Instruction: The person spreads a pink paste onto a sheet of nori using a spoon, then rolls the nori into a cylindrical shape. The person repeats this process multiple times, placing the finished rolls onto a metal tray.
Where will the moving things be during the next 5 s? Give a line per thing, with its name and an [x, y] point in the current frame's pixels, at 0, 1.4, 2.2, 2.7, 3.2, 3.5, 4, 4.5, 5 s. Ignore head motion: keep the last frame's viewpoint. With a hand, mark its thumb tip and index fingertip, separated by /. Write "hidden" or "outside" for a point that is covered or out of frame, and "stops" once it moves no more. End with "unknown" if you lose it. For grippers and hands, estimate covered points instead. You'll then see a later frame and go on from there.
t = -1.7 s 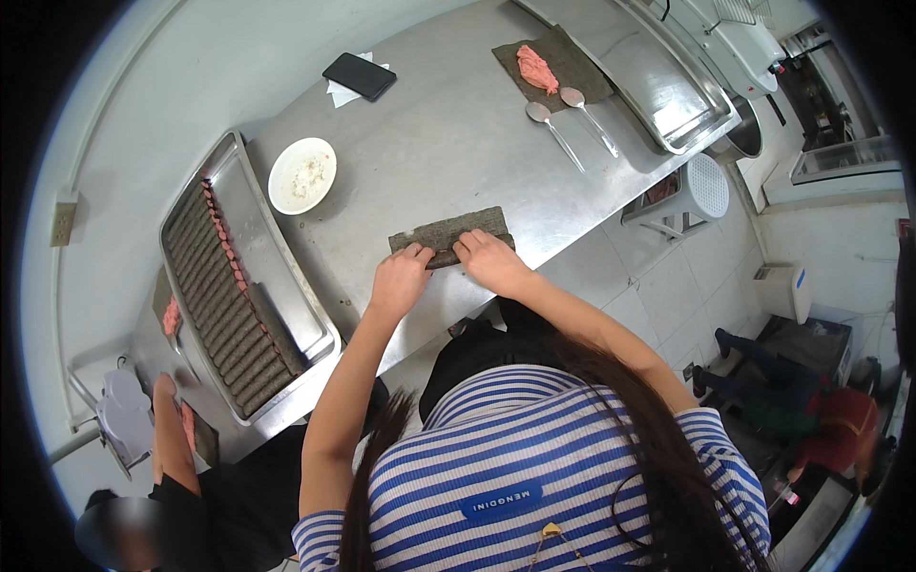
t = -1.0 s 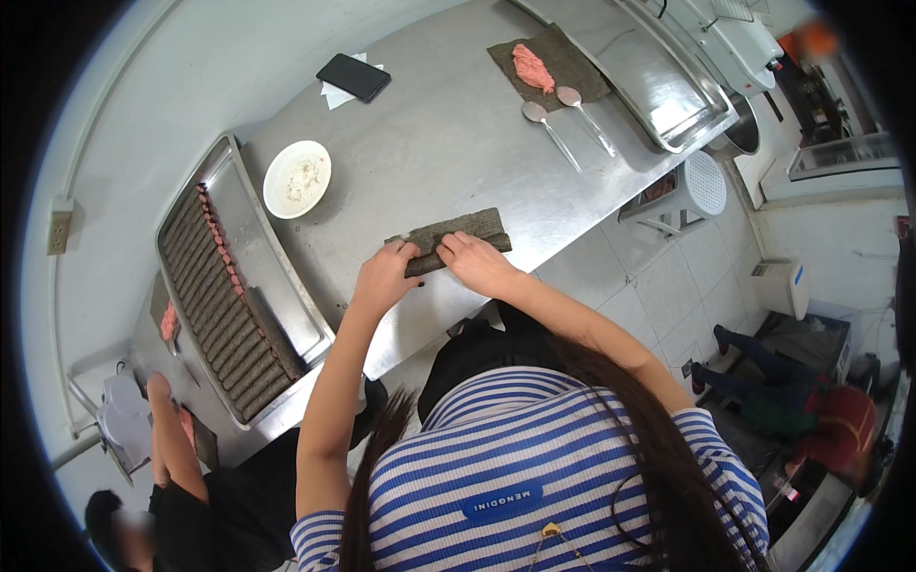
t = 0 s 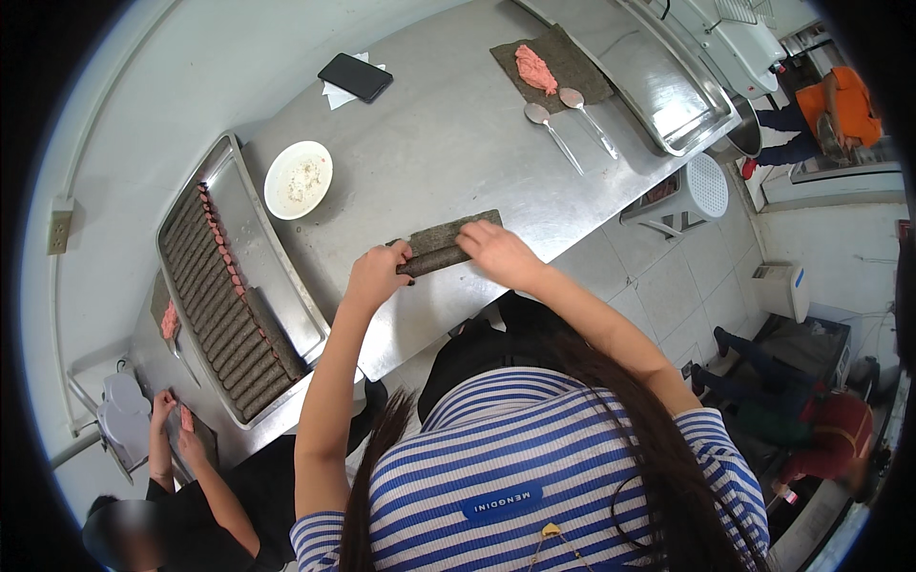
filled nori roll: [444, 247] [449, 237] [450, 238] [439, 243] [379, 242] [394, 238] stops
left hand: [409, 281]/[405, 257] [412, 266]/[414, 245] [417, 262]/[415, 248] [408, 262]/[402, 236] [409, 269]/[389, 241] stops
right hand: [475, 255]/[466, 244] [449, 255]/[443, 242] [494, 241]/[487, 227] [461, 253]/[449, 237] [410, 250]/[396, 234] [326, 195]/[313, 175] [390, 222]/[364, 233] [329, 193]/[319, 187] [373, 198]/[355, 192]

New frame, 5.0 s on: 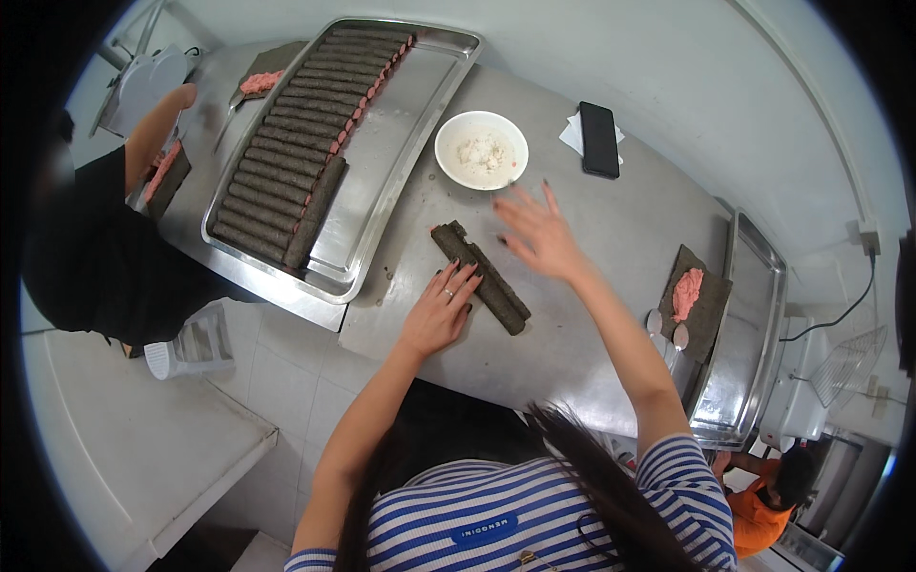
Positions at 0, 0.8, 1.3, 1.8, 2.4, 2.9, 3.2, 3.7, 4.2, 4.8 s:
left hand: [465, 308]/[479, 276] [465, 308]/[478, 277] [463, 308]/[478, 275] [461, 309]/[474, 277] [462, 307]/[475, 276] [462, 305]/[475, 274] [464, 306]/[478, 277] [464, 307]/[478, 278] [438, 275]/[458, 256] [437, 284]/[451, 272]
right hand: [508, 236]/[502, 214] [527, 307]/[512, 288] [500, 175]/[492, 162] [543, 302]/[527, 277] [517, 245]/[501, 219] [537, 332]/[518, 306] [499, 276]/[479, 251] [487, 241]/[470, 209] [477, 299]/[474, 273] [486, 318]/[494, 302]

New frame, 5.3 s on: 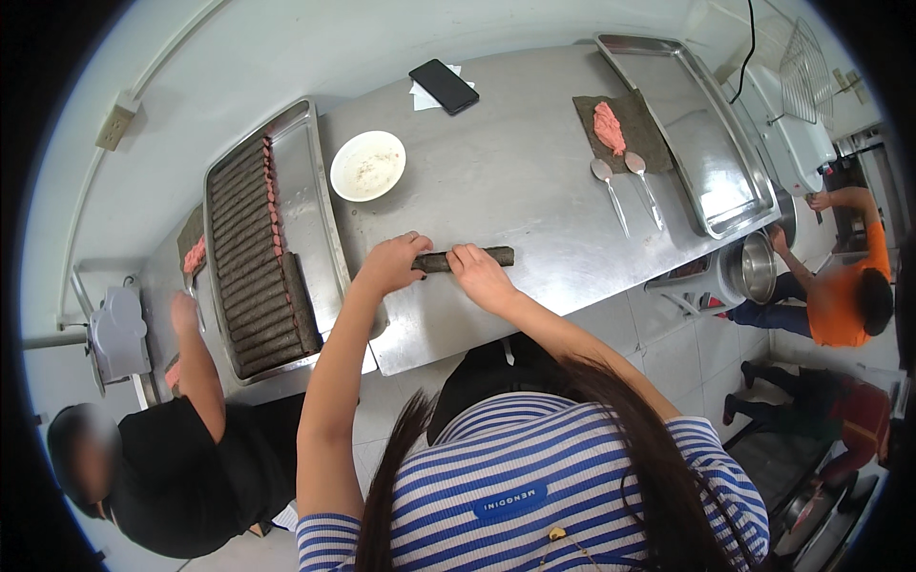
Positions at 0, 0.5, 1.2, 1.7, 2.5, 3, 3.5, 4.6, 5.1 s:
filled nori roll: [449, 260] [450, 262] [452, 263] [453, 263] [452, 264] [461, 260] [470, 255] [454, 263] [455, 264]
metal spoon: [613, 194] [613, 194] [613, 194] [594, 216] [555, 246] [503, 199] hidden [437, 175] [424, 182]
left hand: [420, 275]/[426, 249] [416, 271]/[419, 259] [469, 273]/[474, 256] [478, 274]/[479, 257] [493, 272]/[494, 256] [500, 273]/[501, 252] [491, 268]/[484, 248] [428, 283]/[422, 253] [419, 277]/[417, 265]
right hand: [461, 273]/[453, 253] [496, 270]/[490, 254] [539, 255]/[532, 232] [589, 214]/[583, 208] [542, 249]/[547, 245] [503, 209]/[504, 209] [397, 242]/[403, 237] [436, 182]/[425, 177] [456, 274]/[450, 263]

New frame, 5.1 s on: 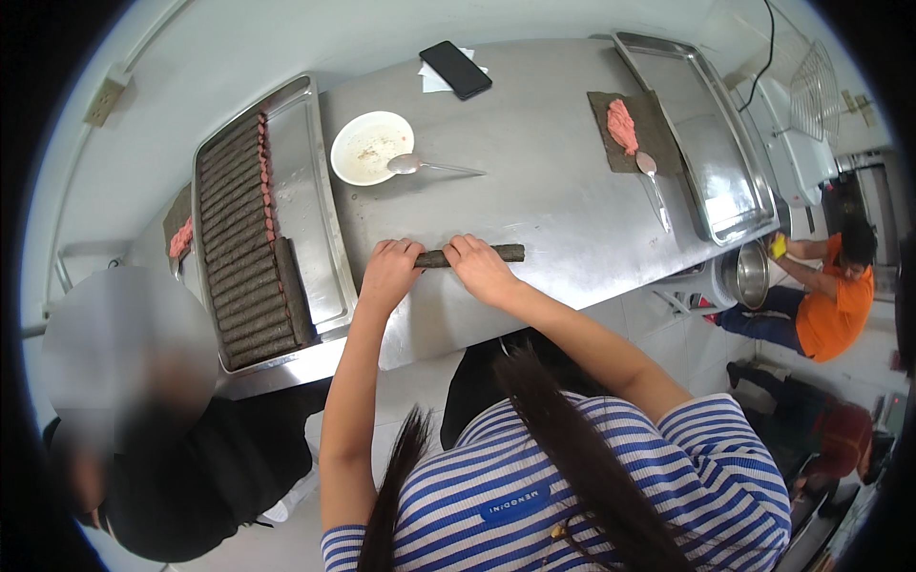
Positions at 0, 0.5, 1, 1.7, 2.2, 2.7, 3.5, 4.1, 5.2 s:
filled nori roll: [458, 256] [450, 268] [476, 297] [522, 316] [532, 313] [726, 219] [718, 227] [718, 229] [731, 225]
left hand: [420, 268]/[419, 255] [421, 280]/[417, 269] [457, 327]/[443, 314] [520, 348]/[499, 341] [521, 345]/[502, 336] [700, 232]/[688, 218] [691, 233]/[686, 219] [683, 229]/[683, 221] [613, 166]/[607, 154]
right hand: [459, 267]/[453, 255] [493, 266]/[485, 255] [488, 294]/[471, 295] [521, 314]/[506, 323] [528, 288]/[517, 291] [727, 213]/[717, 206] [715, 227]/[705, 217] [715, 243]/[699, 219] [686, 219]/[678, 201]

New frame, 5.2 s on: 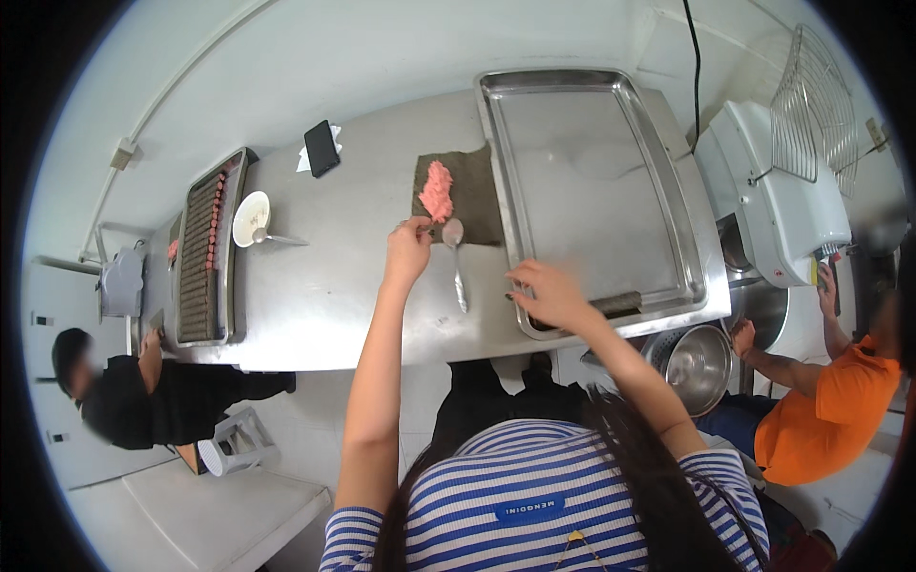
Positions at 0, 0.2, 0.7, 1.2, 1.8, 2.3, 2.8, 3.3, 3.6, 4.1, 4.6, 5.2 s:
nori sheet with pink paste: [457, 196] [463, 198] [454, 215] [358, 297] [345, 315] [321, 290] stops
metal spoon: [278, 239] [278, 239] [278, 239] [278, 239] [278, 239] [286, 235] [299, 291] [288, 275] [285, 264] [289, 256] [290, 266] [290, 308]
metal spoon: [457, 262] [460, 261] [484, 272] [474, 227] [458, 220] stops
left hand: [428, 235]/[428, 222] [414, 214]/[411, 205] [411, 227]/[413, 222] [328, 324]/[328, 316] [320, 329]/[321, 323] [303, 304]/[304, 300] [303, 315]/[289, 287] stops
right hand: [510, 298]/[510, 275] [471, 282]/[478, 268] [490, 291]/[492, 285] [485, 233]/[484, 226] [327, 235]/[328, 215] [300, 232]/[300, 228] [313, 300]/[315, 291] [307, 280]/[308, 277] [304, 263]/[301, 264] [306, 253]/[304, 256] [307, 267]/[311, 263] [303, 308]/[309, 304]

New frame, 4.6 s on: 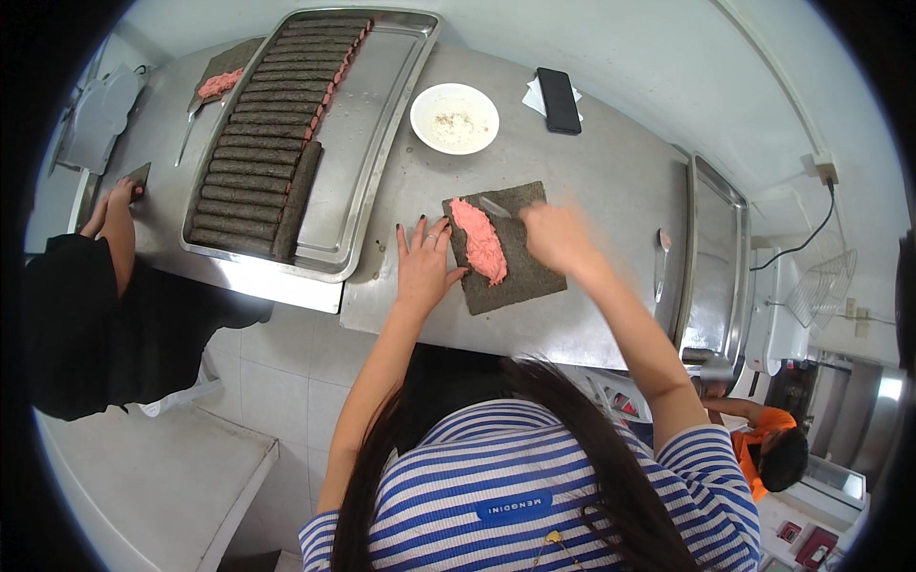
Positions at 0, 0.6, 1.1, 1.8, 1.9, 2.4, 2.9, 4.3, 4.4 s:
metal spoon: [524, 220] [485, 266] [518, 228] [503, 207] [507, 197] [495, 196] [512, 205] [508, 197] [502, 210]
right hand: [530, 229]/[530, 225] [492, 270]/[497, 267] [532, 233]/[529, 233] [513, 210]/[512, 207] [520, 206]/[519, 203] [506, 202]/[504, 198] [525, 214]/[514, 210] [513, 202]/[516, 199] [503, 212]/[506, 209]

